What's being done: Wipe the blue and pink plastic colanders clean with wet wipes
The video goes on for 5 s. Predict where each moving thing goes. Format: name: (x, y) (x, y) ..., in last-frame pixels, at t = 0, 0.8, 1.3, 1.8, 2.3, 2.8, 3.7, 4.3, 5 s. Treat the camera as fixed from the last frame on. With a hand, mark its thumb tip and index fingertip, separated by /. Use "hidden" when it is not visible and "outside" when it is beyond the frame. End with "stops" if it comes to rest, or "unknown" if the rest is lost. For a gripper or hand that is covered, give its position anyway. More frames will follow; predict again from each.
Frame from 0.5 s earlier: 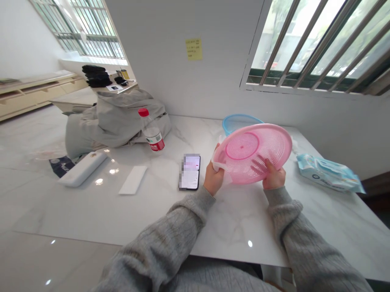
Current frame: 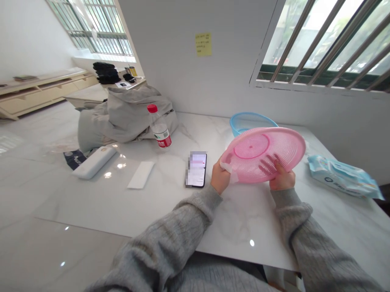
pink plastic colander: (263, 155) (268, 147) (273, 153) (273, 155) (274, 154) (275, 154) (269, 154) (262, 147) (256, 144)
left hand: (233, 166)/(233, 150) (238, 168)/(233, 161) (243, 168)/(235, 153) (243, 170)/(229, 146) (245, 172)/(231, 145) (244, 169)/(234, 146) (237, 164)/(235, 155) (234, 164)/(230, 158) (234, 163)/(229, 157)
right hand: (275, 159)/(274, 154) (274, 159)/(272, 153) (286, 155)/(283, 151) (285, 155)/(282, 152) (283, 156)/(280, 152) (283, 156)/(280, 152) (281, 157)/(277, 153) (266, 160)/(259, 157) (261, 161)/(256, 155)

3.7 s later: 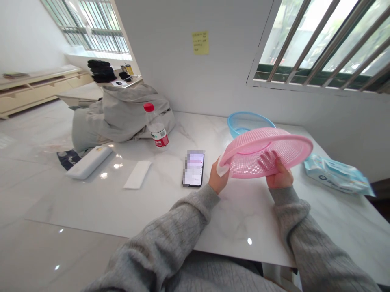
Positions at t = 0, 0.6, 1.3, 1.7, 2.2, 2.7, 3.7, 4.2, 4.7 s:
pink plastic colander: (266, 152) (259, 146) (253, 142) (261, 151) (274, 152) (271, 151) (280, 143) (267, 158) (250, 178)
white wet wipe: (222, 167) (219, 167) (221, 167) (219, 168) (226, 167) (227, 167) (228, 164) (235, 162) (229, 168)
left hand: (234, 163)/(233, 153) (232, 162)/(228, 156) (231, 162)/(227, 156) (232, 163)/(229, 160) (238, 165)/(237, 165) (236, 163)/(232, 167) (237, 162)/(236, 159) (225, 156)/(242, 154) (225, 157)/(247, 161)
right hand: (278, 156)/(274, 152) (264, 159)/(257, 155) (259, 160)/(253, 153) (278, 156)/(281, 151) (295, 152)/(292, 150) (290, 153)/(287, 149) (285, 157)/(282, 152) unknown

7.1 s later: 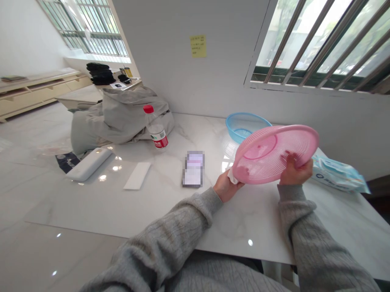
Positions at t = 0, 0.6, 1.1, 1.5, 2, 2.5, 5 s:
pink plastic colander: (274, 154) (266, 156) (270, 158) (271, 158) (270, 157) (255, 146) (266, 144)
white wet wipe: (232, 176) (226, 169) (221, 163) (222, 165) (227, 173) (210, 164) (215, 167)
right hand: (292, 153)/(297, 157) (281, 154)/(284, 150) (296, 153)/(296, 156) (295, 153)/(296, 153) (285, 155)/(292, 151) (250, 167)/(248, 157) (250, 169)/(252, 156)

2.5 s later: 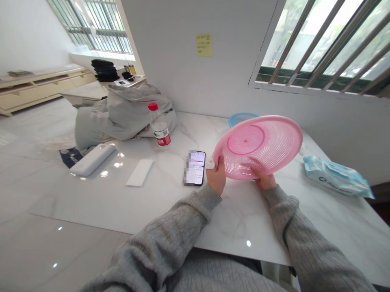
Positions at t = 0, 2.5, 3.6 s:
pink plastic colander: (258, 147) (268, 145) (261, 144)

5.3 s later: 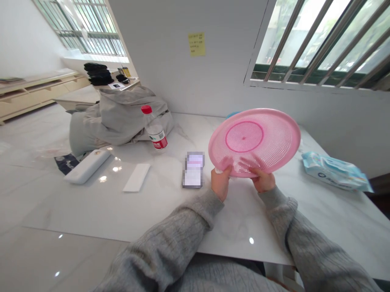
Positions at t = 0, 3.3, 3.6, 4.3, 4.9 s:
pink plastic colander: (255, 143) (261, 139) (272, 133) (264, 136) (255, 144)
right hand: (249, 167)/(251, 156) (252, 170)/(237, 161) (260, 165)/(253, 155) (256, 166)/(259, 154) (249, 173)/(251, 159)

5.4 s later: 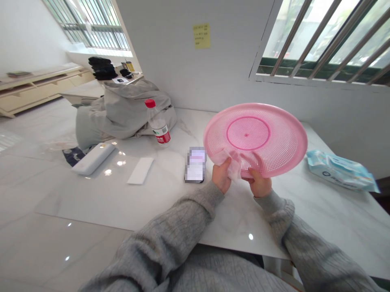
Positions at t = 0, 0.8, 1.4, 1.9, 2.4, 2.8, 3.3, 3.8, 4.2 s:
pink plastic colander: (255, 140) (254, 140) (272, 136) (262, 141) (261, 143) (265, 143) (264, 145) (265, 143) (270, 144)
white wet wipe: (229, 162) (227, 161) (238, 162) (237, 163) (239, 164) (242, 164) (241, 165) (244, 165) (246, 165)
left hand: (232, 156)/(230, 153) (230, 155)/(228, 152) (239, 160)/(235, 158) (239, 160)/(237, 169) (240, 161)/(239, 164) (241, 162)/(245, 177) (239, 162)/(250, 174) (243, 165)/(251, 174) (245, 166)/(253, 177)
right hand: (247, 171)/(251, 157) (246, 167)/(242, 155) (255, 162)/(251, 153) (256, 164)/(251, 155) unknown

